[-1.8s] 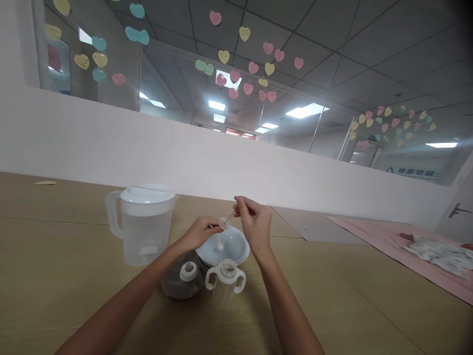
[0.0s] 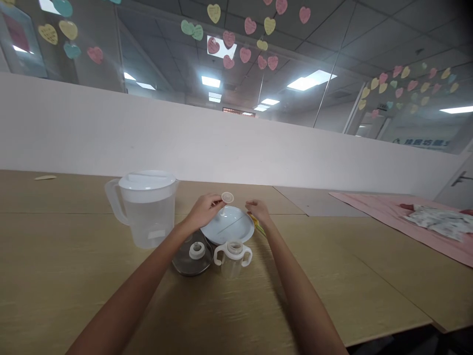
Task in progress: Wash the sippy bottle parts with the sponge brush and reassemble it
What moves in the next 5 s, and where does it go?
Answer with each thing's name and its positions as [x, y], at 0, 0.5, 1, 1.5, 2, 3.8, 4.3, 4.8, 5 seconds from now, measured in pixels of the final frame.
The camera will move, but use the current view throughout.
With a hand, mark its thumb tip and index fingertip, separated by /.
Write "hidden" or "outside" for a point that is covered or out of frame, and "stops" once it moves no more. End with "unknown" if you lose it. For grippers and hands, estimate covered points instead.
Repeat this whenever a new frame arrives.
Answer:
thin wire straw brush: [232, 222] [221, 227] stops
weighted straw with round disc: [227, 200] [229, 205] [227, 204] [234, 222] [234, 243] stops
white collar ring with nipple: [197, 249] [197, 249] [197, 249] [197, 249] [197, 249] [197, 249] [197, 249] [214, 217] [221, 203]
left hand: [227, 202]/[227, 207] [231, 206]/[230, 213] [225, 206]/[223, 215] unknown
right hand: [247, 205]/[245, 203] [248, 213]/[243, 209] [226, 207]/[223, 204] [235, 225]/[232, 227] [227, 221]/[224, 224] [232, 229]/[230, 229] [237, 240]/[229, 237] [228, 228]/[221, 218] [216, 223]/[213, 194]

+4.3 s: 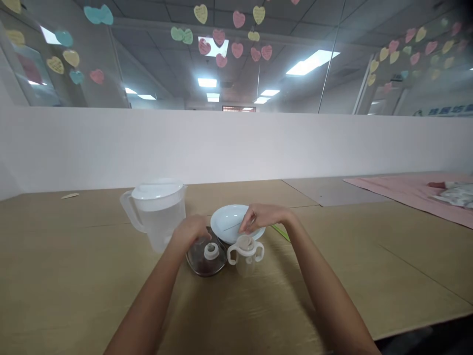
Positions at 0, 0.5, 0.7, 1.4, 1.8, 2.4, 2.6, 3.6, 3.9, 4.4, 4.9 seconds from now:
white collar ring with nipple: [211, 250] [223, 218] [228, 203] [243, 192] [246, 194] [253, 196] [256, 195] [251, 235] [247, 241] stops
right hand: [248, 237]/[240, 235] [238, 227]/[230, 217] [225, 222]/[220, 195] [229, 201]/[225, 181] [235, 198]/[239, 194] [247, 186]/[253, 188] [244, 197]/[251, 197] [253, 231]/[249, 230] [253, 235]/[246, 237] [249, 230]/[247, 235] [239, 238]/[235, 218]

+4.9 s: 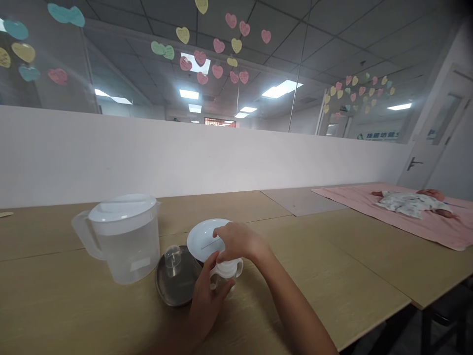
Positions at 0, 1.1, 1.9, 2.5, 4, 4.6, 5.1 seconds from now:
clear dome bottle cap: [174, 260] [174, 260] [174, 260] [174, 260] [228, 257] stops
left hand: [231, 277]/[221, 254] [229, 279]/[219, 255] [228, 277]/[218, 253] [216, 267]/[206, 242] [231, 263]/[237, 245] [228, 263]/[229, 245] [216, 267]/[201, 236]
right hand: [218, 261]/[214, 238] [225, 260]/[226, 260] [224, 266]/[225, 260] [225, 266]/[227, 244] [225, 269]/[235, 236] [224, 267]/[229, 240] [233, 264]/[242, 231]

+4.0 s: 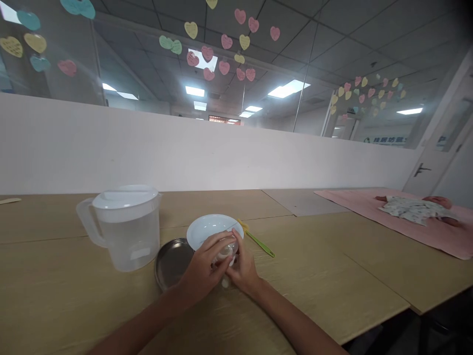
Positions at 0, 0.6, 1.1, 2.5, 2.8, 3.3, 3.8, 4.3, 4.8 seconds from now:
clear dome bottle cap: [226, 249] [226, 249] [224, 248] [240, 235] [242, 232] [231, 239] hidden hidden hidden
left hand: [229, 256]/[236, 239] [226, 256]/[228, 238] [214, 259]/[201, 228] [229, 276]/[224, 248] [228, 277]/[223, 248] [229, 276]/[225, 249] [228, 276]/[225, 248] [226, 276]/[219, 244] [226, 274]/[214, 242]
right hand: [223, 262]/[235, 231] [222, 260]/[228, 233] [231, 257]/[242, 225] [238, 248]/[247, 228] [240, 236]/[242, 221] [240, 244]/[227, 239] [237, 244]/[229, 247] [226, 258]/[227, 243] [233, 251]/[234, 229]

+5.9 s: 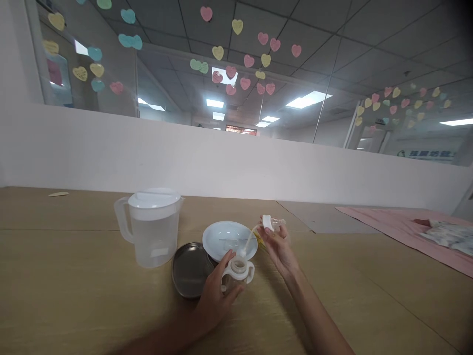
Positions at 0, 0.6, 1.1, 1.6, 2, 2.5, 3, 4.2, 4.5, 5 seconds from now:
weighted straw with round disc: [251, 236] [241, 248] [244, 242] [244, 241] [244, 241] [244, 240] hidden hidden hidden hidden
white collar ring with nipple: [268, 223] [247, 242] [254, 237] [251, 241] [248, 245] [248, 241] [249, 242] [238, 253] stops
translucent pitcher with white lid: [155, 227] [155, 227] [155, 227] [155, 227] [155, 227] [155, 227] [155, 227] hidden hidden [175, 209]
left hand: [239, 286]/[233, 253] [240, 283]/[236, 254] [237, 272]/[230, 243] [254, 240]/[262, 234] [251, 241]/[259, 237] [243, 235]/[248, 228] [243, 239]/[248, 237] unknown
right hand: [266, 231]/[271, 222] [246, 249]/[248, 237] [251, 242]/[254, 231] [253, 252]/[251, 238] [248, 259]/[246, 248] [250, 254]/[253, 242] [254, 248]/[250, 237] [248, 251]/[250, 265] [247, 253]/[248, 267] [246, 253]/[247, 268]

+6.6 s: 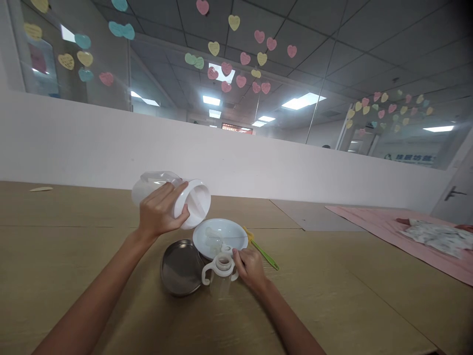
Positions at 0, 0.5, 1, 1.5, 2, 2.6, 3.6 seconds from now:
translucent pitcher with white lid: [171, 200] [172, 199] [171, 196] [174, 194] [170, 198] [197, 223] [184, 216]
left hand: [183, 205]/[189, 185] [183, 204]/[189, 185] [184, 204]/[189, 184] [185, 205]/[192, 183] [180, 199]/[183, 178] [203, 214]/[209, 195] [205, 215]/[210, 194]

